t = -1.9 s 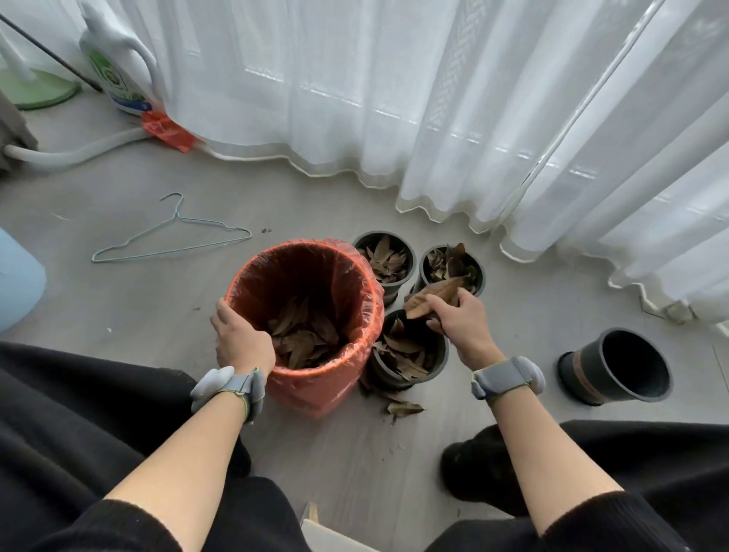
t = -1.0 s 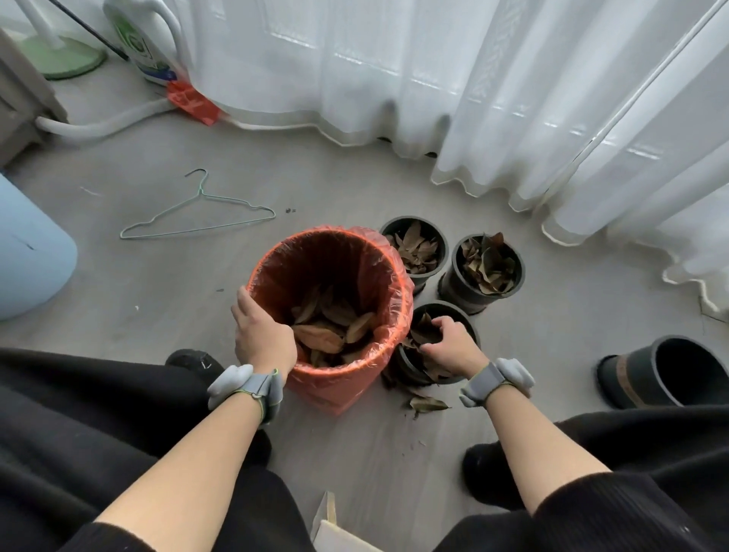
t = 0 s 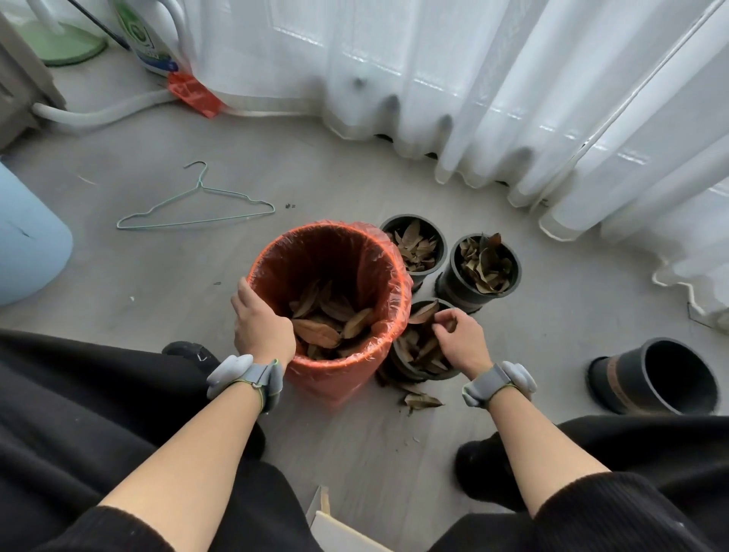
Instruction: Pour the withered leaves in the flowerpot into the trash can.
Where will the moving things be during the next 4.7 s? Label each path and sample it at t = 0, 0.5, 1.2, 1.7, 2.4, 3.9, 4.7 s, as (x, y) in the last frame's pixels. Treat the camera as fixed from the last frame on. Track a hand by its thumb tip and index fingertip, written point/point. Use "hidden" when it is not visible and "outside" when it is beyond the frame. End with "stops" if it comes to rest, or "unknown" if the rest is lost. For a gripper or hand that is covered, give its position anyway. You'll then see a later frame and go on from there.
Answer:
bunch of withered leaves: (427, 322) (465, 283) (325, 334) (325, 334) (325, 334) hidden hidden
right hand: (436, 325)/(434, 318) (470, 275)/(473, 269) (430, 274)/(431, 273) (400, 352)/(421, 335) (429, 331)/(438, 327) (401, 331)/(442, 333) (415, 335)/(427, 335)

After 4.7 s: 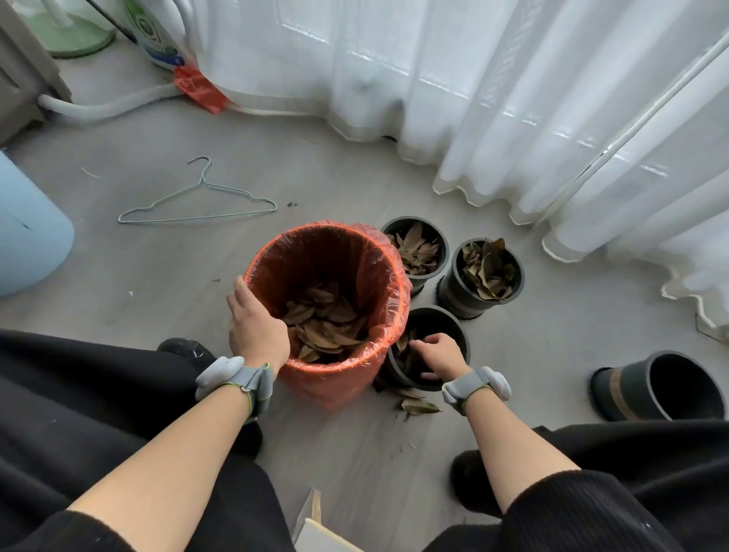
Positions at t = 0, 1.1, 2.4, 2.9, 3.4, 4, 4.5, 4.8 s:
bunch of withered leaves: (410, 347) (435, 348) hidden hidden hidden hidden hidden hidden
bunch of withered leaves: hidden hidden hidden hidden (428, 338) (454, 253) hidden hidden
right hand: (411, 340)/(423, 340) (449, 342)/(452, 336) (395, 357)/(413, 325) (413, 335)/(409, 331) (443, 329)/(442, 324) (474, 252)/(477, 246) (393, 258)/(392, 254) (410, 354)/(426, 332)

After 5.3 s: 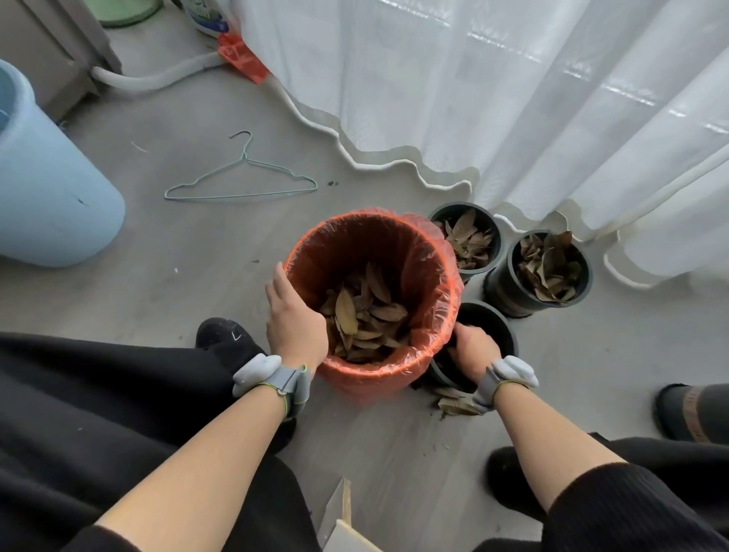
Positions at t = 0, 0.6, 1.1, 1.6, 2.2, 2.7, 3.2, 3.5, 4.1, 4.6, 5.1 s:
trash can with orange bag: (372, 303) (369, 308) (369, 309) (370, 309) (375, 305) (370, 304) (369, 309) (372, 309) (341, 283) (343, 275) (338, 280)
bunch of withered leaves: hidden (477, 339) (515, 265) (361, 325) (361, 325) (361, 325) (361, 325) (361, 325) hidden hidden hidden
bunch of withered leaves: hidden hidden hidden hidden hidden (458, 334) (533, 314) (486, 255) hidden hidden hidden
left hand: (297, 314)/(277, 262) (300, 317)/(279, 266) (300, 317)/(279, 266) (301, 317)/(280, 265) (297, 316)/(280, 261) (298, 316)/(277, 263) (300, 317)/(281, 267) (304, 315)/(283, 264) (274, 302)/(248, 254) stops
right hand: (449, 344)/(450, 332) (484, 355)/(487, 350) (521, 278)/(532, 272) (470, 274)/(476, 261) (444, 365)/(441, 345) (451, 344)/(452, 341) (515, 307)/(514, 303) (462, 250)/(455, 245) (470, 344)/(474, 325) (450, 346)/(446, 322) (464, 344)/(460, 339)

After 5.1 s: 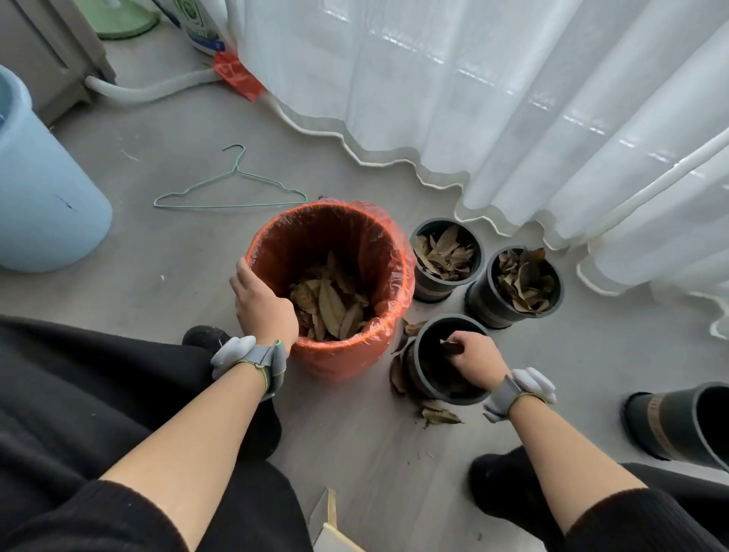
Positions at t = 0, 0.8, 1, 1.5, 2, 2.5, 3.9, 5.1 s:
trash can with orange bag: (330, 287) (344, 296) (341, 294) (340, 289) (346, 286) (338, 289) (341, 293) (346, 282)
bunch of withered leaves: (451, 347) (421, 243) (357, 260) (346, 286) (346, 286) (346, 286) (346, 286) hidden
right hand: (450, 352)/(445, 347) (413, 242)/(412, 241) (346, 229)/(355, 217) (457, 317)/(455, 311) (426, 362)/(439, 350) (440, 356)/(437, 348) (371, 242)/(369, 226) (437, 357)/(444, 353)

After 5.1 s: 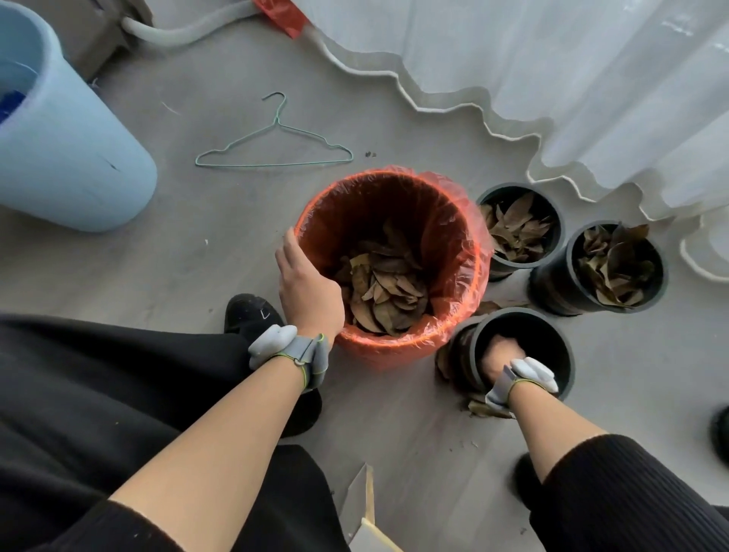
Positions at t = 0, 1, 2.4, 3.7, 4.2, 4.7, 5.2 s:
trash can with orange bag: (393, 265) (383, 424) (428, 321) (423, 421) (380, 393) (367, 391) outside
bunch of withered leaves: hidden hidden hidden (569, 357) (444, 243) hidden hidden
left hand: (308, 279)/(288, 227) (312, 288)/(291, 235) (311, 283)/(293, 228) (310, 287)/(291, 236) (316, 285)/(292, 233) (309, 271)/(289, 231) (252, 258)/(253, 257)
right hand: (489, 345)/(496, 340) (552, 362)/(552, 357) (493, 375)/(510, 334) (566, 343)/(560, 338) (438, 234)/(428, 246) (537, 300)/(546, 289) (581, 390)/(577, 386)

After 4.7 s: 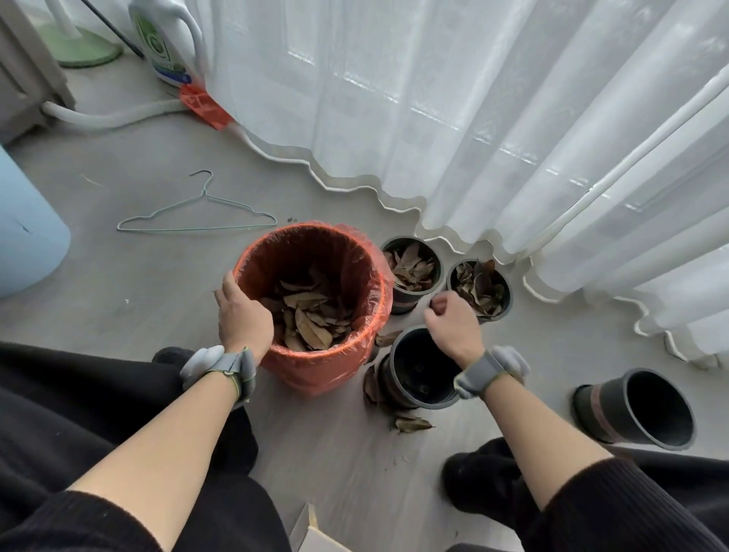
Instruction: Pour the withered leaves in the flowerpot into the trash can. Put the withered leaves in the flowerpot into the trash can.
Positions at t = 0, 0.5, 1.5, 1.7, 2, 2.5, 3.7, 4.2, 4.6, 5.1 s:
trash can with orange bag: (313, 305) (398, 355) stops
dark plastic flowerpot: (420, 368) (429, 368) (315, 253) (272, 231) (284, 214) (266, 197) (320, 181) (493, 289) (447, 374) (429, 369)
left hand: (247, 304)/(227, 272) (194, 293)/(193, 295) (280, 220)/(331, 238) (291, 218)/(286, 231) (332, 242)/(247, 205) (334, 246)/(220, 185) (375, 240)/(261, 167) (451, 270)/(439, 273) (400, 322)/(408, 315) (377, 331)/(396, 320)
right hand: (427, 310)/(433, 303) (469, 378)/(467, 377) (388, 246)/(386, 227) (393, 219)/(384, 215) (366, 225)/(361, 229) (382, 207)/(380, 204) (420, 243)/(406, 215) (538, 324)/(530, 339) (486, 393)/(481, 415) (459, 395)/(451, 414)

